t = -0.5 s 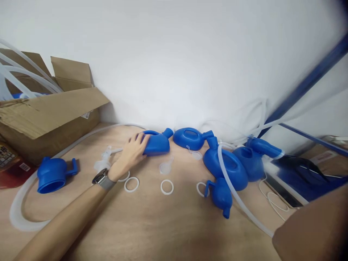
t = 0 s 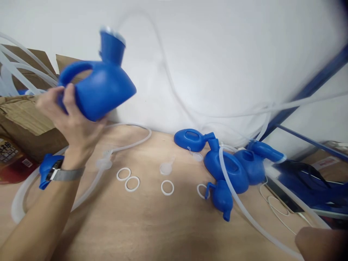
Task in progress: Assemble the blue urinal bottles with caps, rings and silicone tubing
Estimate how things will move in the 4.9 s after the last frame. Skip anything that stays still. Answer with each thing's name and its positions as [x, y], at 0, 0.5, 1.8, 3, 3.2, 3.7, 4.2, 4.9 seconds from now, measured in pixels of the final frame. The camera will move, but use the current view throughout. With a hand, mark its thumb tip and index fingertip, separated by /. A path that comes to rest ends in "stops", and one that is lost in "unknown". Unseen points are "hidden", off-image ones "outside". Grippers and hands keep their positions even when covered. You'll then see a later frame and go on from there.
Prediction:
blue urinal bottle with handle: [101, 87] [150, 128] [166, 148] [155, 135] [147, 129] [118, 124] [113, 131] [113, 128]
blue funnel cup with white rim: hidden hidden [179, 126] [174, 110] [167, 106] [114, 103] [108, 111] [110, 111]
long translucent silicone tube: [204, 115] hidden [220, 142] [249, 142] [251, 154] [186, 155] [185, 157] [183, 160]
left hand: [118, 121]/[98, 98] [140, 140]/[150, 132] [156, 154]/[168, 157] [149, 141]/[163, 138] [141, 136]/[155, 129] [107, 132]/[111, 118] [109, 140]/[107, 126] [120, 132]/[120, 128]

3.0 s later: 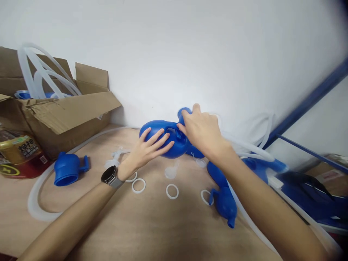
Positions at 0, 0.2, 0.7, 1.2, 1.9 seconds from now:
blue urinal bottle with handle: [164, 139] [157, 133] [128, 127] [122, 133] [123, 131]
blue funnel cup with white rim: [185, 117] [178, 113] [126, 107] [119, 114] [122, 114]
long translucent silicone tube: [253, 150] [255, 162] [190, 160] [189, 162] [187, 165]
left hand: [159, 144]/[172, 142] [151, 139]/[165, 134] [118, 134]/[123, 120] [118, 141]/[117, 128] [130, 134]/[129, 131]
right hand: [181, 122]/[185, 117] [184, 129]/[177, 107] [205, 162]/[203, 143] [213, 169]/[213, 158] [214, 154]/[224, 144]

